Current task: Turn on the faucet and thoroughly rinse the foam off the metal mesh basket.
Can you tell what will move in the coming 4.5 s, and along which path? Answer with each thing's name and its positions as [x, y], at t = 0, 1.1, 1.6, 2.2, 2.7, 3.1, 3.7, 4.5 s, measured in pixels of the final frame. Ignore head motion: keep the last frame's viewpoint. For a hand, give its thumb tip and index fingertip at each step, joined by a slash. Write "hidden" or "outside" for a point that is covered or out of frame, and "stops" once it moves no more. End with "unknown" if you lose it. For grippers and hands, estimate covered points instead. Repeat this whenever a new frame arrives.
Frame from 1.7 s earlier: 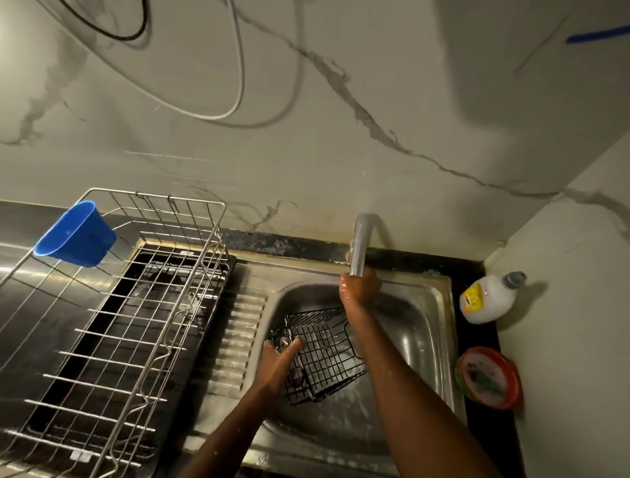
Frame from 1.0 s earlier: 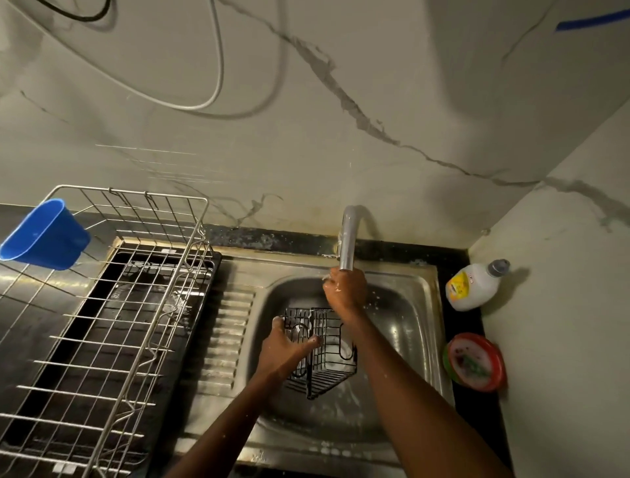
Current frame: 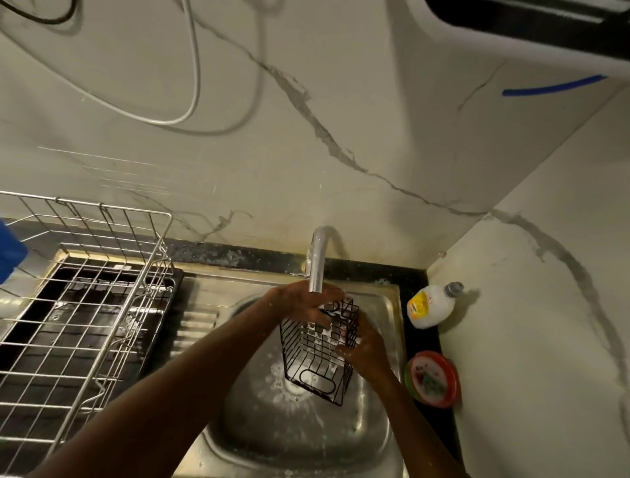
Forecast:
black wire mesh basket: [319, 350] [312, 357] [325, 353] [319, 357] [325, 363] [322, 357] [334, 369] [343, 374]
left hand: [330, 330]/[331, 300] [322, 298]/[326, 310] [326, 289]/[327, 292] [334, 299]/[342, 301] [332, 292]/[325, 301] [330, 296]/[338, 292] [321, 286]/[315, 287] [331, 285]/[332, 294]
right hand: [331, 349]/[346, 310] [304, 344]/[320, 312] [317, 337]/[335, 313] [312, 338]/[325, 316] [322, 352]/[341, 324] [307, 343]/[327, 315] [324, 357]/[353, 329] [327, 377]/[357, 354]

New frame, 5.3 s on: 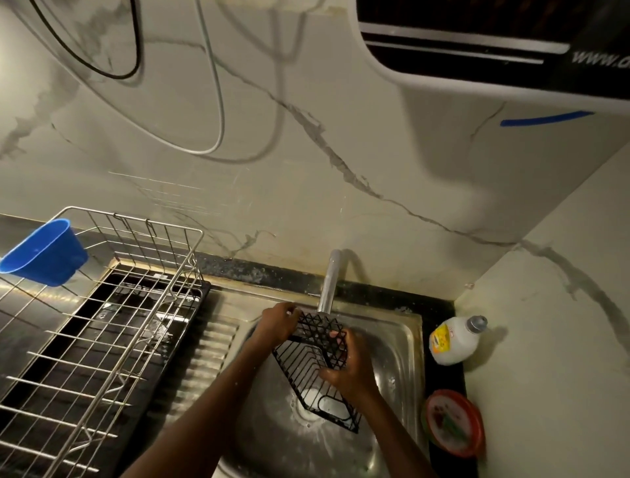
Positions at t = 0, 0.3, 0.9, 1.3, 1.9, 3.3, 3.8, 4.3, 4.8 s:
black wire mesh basket: [316, 369] [301, 364] [306, 366] [323, 365] [326, 355] [292, 358] [310, 370] [329, 377] [329, 366]
left hand: [299, 307]/[297, 307] [281, 307]/[274, 329] [268, 335]/[267, 350] [301, 329]/[299, 336] [312, 332]/[311, 330] [263, 320]/[269, 326] [315, 327]/[321, 326] [363, 325]/[365, 346] [349, 319]/[360, 326]
right hand: [317, 372]/[330, 335] [303, 349]/[308, 316] [312, 319]/[306, 314] [348, 336]/[344, 329] [337, 354]/[346, 335] [296, 332]/[311, 323] [347, 346]/[347, 343] [362, 343]/[368, 322] [366, 347]/[367, 328]

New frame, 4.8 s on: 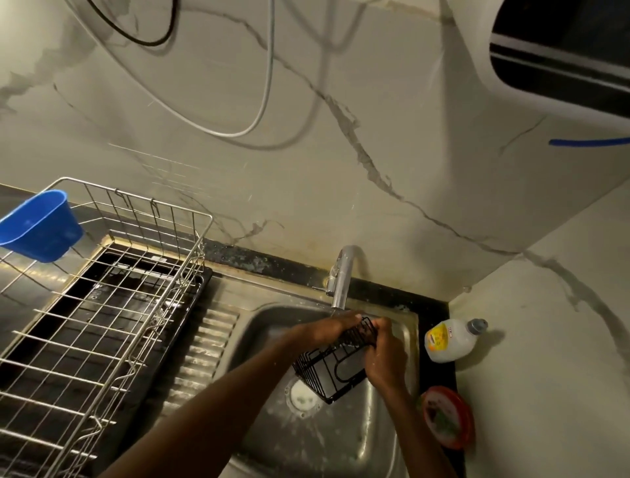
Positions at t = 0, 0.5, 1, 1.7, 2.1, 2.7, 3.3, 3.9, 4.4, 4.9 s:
black wire mesh basket: [336, 360] [347, 363] [335, 372] [306, 346] [325, 350] [329, 345] [319, 355] [325, 373] stops
left hand: [359, 316]/[367, 322] [313, 303]/[310, 322] [297, 310]/[306, 326] [257, 322]/[260, 347] [268, 327]/[272, 350] [272, 320]/[281, 341] [267, 319]/[264, 347] [290, 308]/[297, 316] [331, 320]/[329, 330] [329, 325]/[327, 336]
right hand: [372, 342]/[373, 324] [393, 359]/[394, 344] [384, 356]/[381, 356] [352, 303]/[363, 311] [291, 316]/[308, 293] [300, 309]/[319, 293] [373, 335]/[363, 341] [381, 341]/[373, 376] [357, 320]/[345, 346] [342, 327]/[330, 352]

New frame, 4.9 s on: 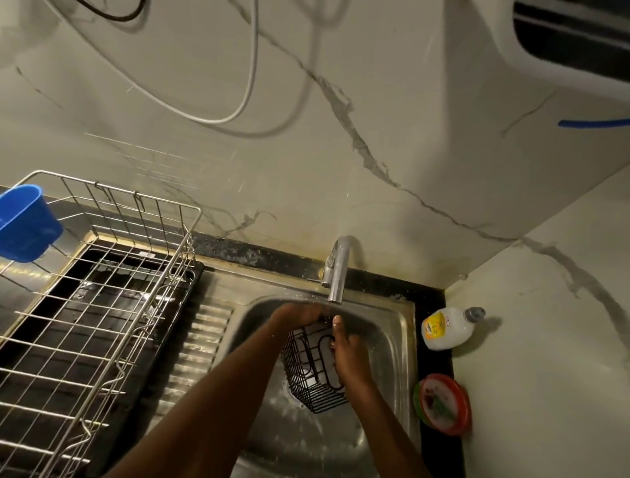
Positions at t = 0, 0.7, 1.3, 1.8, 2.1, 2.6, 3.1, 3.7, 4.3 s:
black wire mesh basket: [318, 365] [324, 362] [304, 369] [307, 360] [310, 355] [301, 359] [320, 358] [326, 363] [317, 345]
left hand: [326, 317]/[323, 329] [345, 312]/[343, 321] [312, 301]/[321, 318] [282, 304]/[293, 317] [285, 311]/[294, 316] [278, 320]/[281, 332] [269, 322]/[279, 336] [299, 300]/[295, 315] [289, 300]/[286, 310]
right hand: [340, 319]/[328, 345] [352, 320]/[340, 343] [314, 310]/[315, 330] [312, 301]/[313, 307] [295, 321]/[289, 300] [306, 312]/[309, 293] [325, 299]/[316, 306] [304, 313]/[299, 314] [345, 315]/[351, 332]

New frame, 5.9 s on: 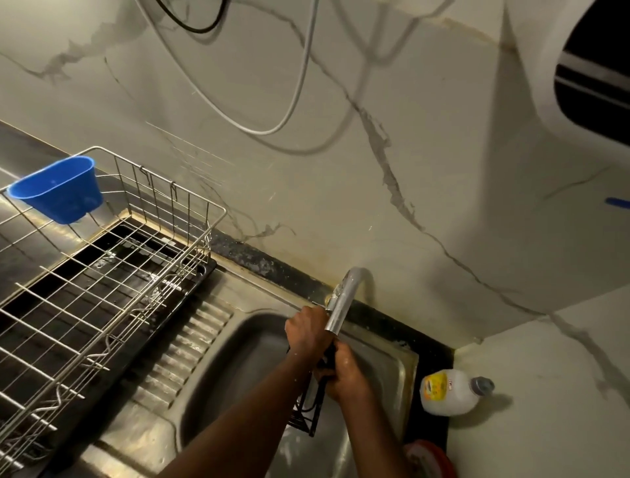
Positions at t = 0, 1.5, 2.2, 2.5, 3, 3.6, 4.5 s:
black wire mesh basket: [311, 384] [294, 415] [307, 408] [308, 404] [296, 384] [303, 386] [290, 401]
left hand: [329, 324]/[321, 316] [314, 354]/[309, 346] [337, 333]/[317, 332] [342, 358]/[326, 351] [309, 358]/[300, 369] [334, 327]/[322, 330] [317, 382]/[315, 383]

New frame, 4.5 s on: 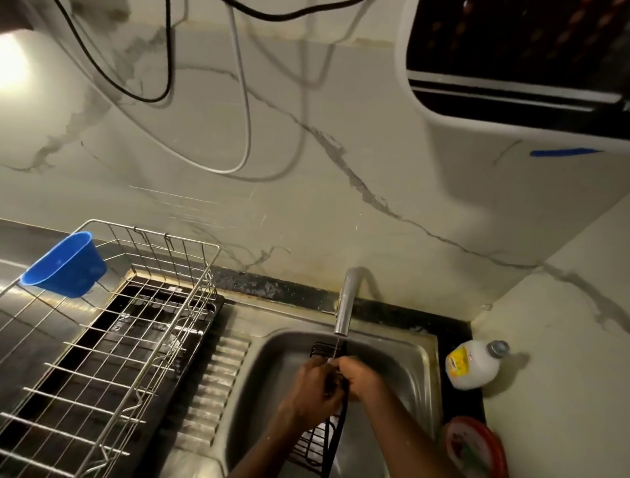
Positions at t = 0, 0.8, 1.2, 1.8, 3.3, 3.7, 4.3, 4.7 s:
black wire mesh basket: [321, 410] [335, 409] [336, 415] [362, 388] [386, 398] [387, 405] [360, 375] [339, 404]
left hand: [341, 386]/[339, 386] [344, 342]/[346, 348] [354, 337]/[358, 341] [345, 344]/[347, 348] unknown
right hand: [328, 367]/[322, 373] [353, 360]/[336, 376] [357, 370]/[337, 381] [417, 380]/[388, 371] [515, 459]/[512, 460] [451, 414]/[420, 404] [420, 393]/[385, 377] [395, 385]/[366, 393]

